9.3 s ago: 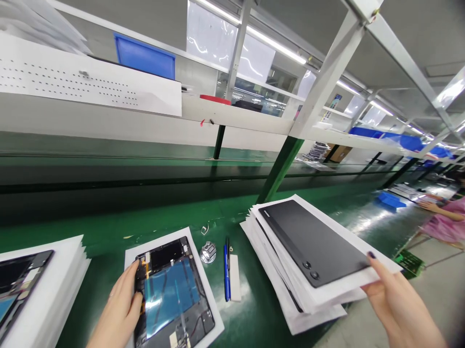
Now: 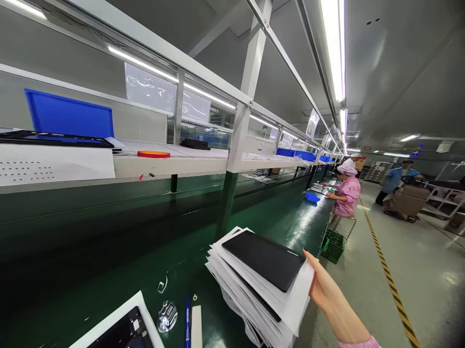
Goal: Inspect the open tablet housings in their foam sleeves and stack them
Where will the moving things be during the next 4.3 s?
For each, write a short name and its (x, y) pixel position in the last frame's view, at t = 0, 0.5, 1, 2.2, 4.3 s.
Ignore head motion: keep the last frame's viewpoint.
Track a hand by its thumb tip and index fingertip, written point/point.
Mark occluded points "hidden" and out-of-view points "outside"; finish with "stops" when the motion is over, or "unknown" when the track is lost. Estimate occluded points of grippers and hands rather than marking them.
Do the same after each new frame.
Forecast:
dark grey tablet housing: (263, 258) (124, 306) outside outside outside
white foam sleeve: (266, 266) (179, 261) outside outside outside
right hand: (297, 249)/(294, 257) (173, 317)/(190, 258) (158, 316)/(157, 294) unknown

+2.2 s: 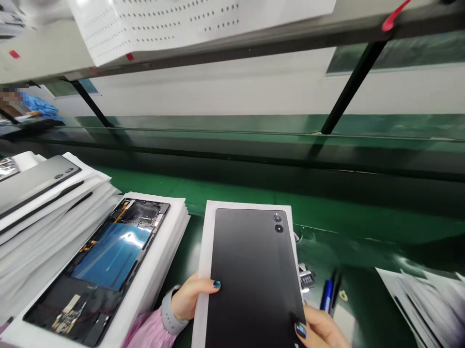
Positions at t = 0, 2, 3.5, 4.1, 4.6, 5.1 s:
dark grey tablet housing: (253, 280) (257, 290) (263, 317) outside (253, 314) outside
white foam sleeve: (248, 276) (254, 318) (235, 302) (284, 341) (250, 308) outside
left hand: (219, 288)/(229, 277) (221, 269)/(228, 274) outside outside/(253, 340) (205, 320)/(223, 287) (215, 330)/(228, 310)

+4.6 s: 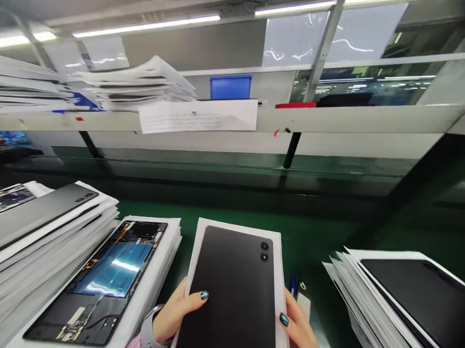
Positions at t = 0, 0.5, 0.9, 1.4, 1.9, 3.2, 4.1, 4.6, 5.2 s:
dark grey tablet housing: (236, 290) (235, 324) (234, 325) (235, 323) (233, 327) (225, 270) (225, 277) (225, 282) (230, 283)
white foam sleeve: (234, 286) (237, 322) (236, 323) (235, 320) (234, 325) (224, 275) (219, 297) (223, 288) (229, 288)
left hand: (204, 293)/(214, 280) (209, 311)/(218, 302) (209, 313)/(219, 302) (212, 307)/(223, 293) (212, 307)/(224, 294) (203, 276)/(204, 276) (204, 275)/(220, 278) (203, 273)/(218, 280) (205, 285)/(209, 288)

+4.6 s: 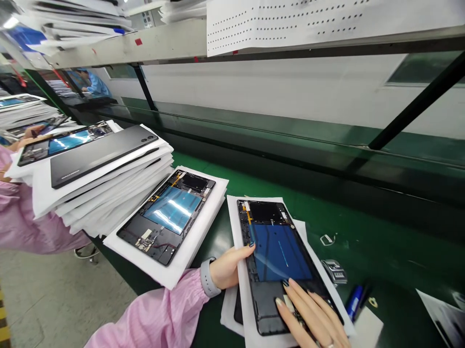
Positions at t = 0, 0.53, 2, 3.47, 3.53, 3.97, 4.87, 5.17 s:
dark grey tablet housing: (280, 263) (283, 264) (278, 258) (274, 255) (274, 256) (274, 256) (281, 272) (281, 271)
white foam sleeve: (278, 268) (282, 268) (276, 263) (272, 260) (272, 260) (271, 260) (278, 275) (281, 274)
left hand: (255, 245)/(268, 255) (253, 254)/(256, 258) (251, 248)/(256, 251) (255, 256)/(253, 258) (255, 256)/(252, 259) (255, 257)/(254, 257) (253, 242)/(261, 254) (249, 232)/(271, 246)

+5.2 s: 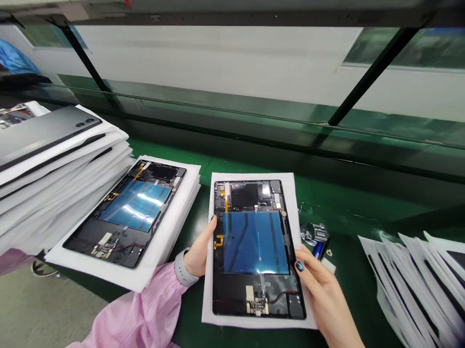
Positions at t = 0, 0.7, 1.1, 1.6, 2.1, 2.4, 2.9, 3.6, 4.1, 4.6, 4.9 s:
dark grey tablet housing: (254, 246) (259, 258) (270, 260) (271, 261) (273, 265) (275, 267) (277, 266) (281, 266) (272, 270) (261, 272) (263, 276)
white foam sleeve: (254, 249) (260, 258) (271, 260) (272, 261) (274, 265) (276, 267) (279, 266) (285, 266) (275, 268) (264, 268) (261, 272)
left hand: (221, 217)/(244, 226) (225, 221)/(252, 233) (239, 250)/(248, 228) (241, 253)/(246, 234) (237, 248)/(248, 229) (235, 243)/(249, 227) (242, 245)/(250, 235) (242, 249)/(250, 239) (226, 238)/(249, 229) (230, 248)/(246, 231) (233, 249)/(249, 236)
right hand: (297, 263)/(285, 253) (289, 261)/(284, 260) (295, 253)/(294, 261) (295, 255)/(294, 263) (298, 255)/(292, 253) (300, 254)/(292, 245) (304, 259)/(295, 251) (306, 274)/(311, 278) (298, 272)/(299, 275) (293, 264)/(309, 240) (290, 262)/(281, 272)

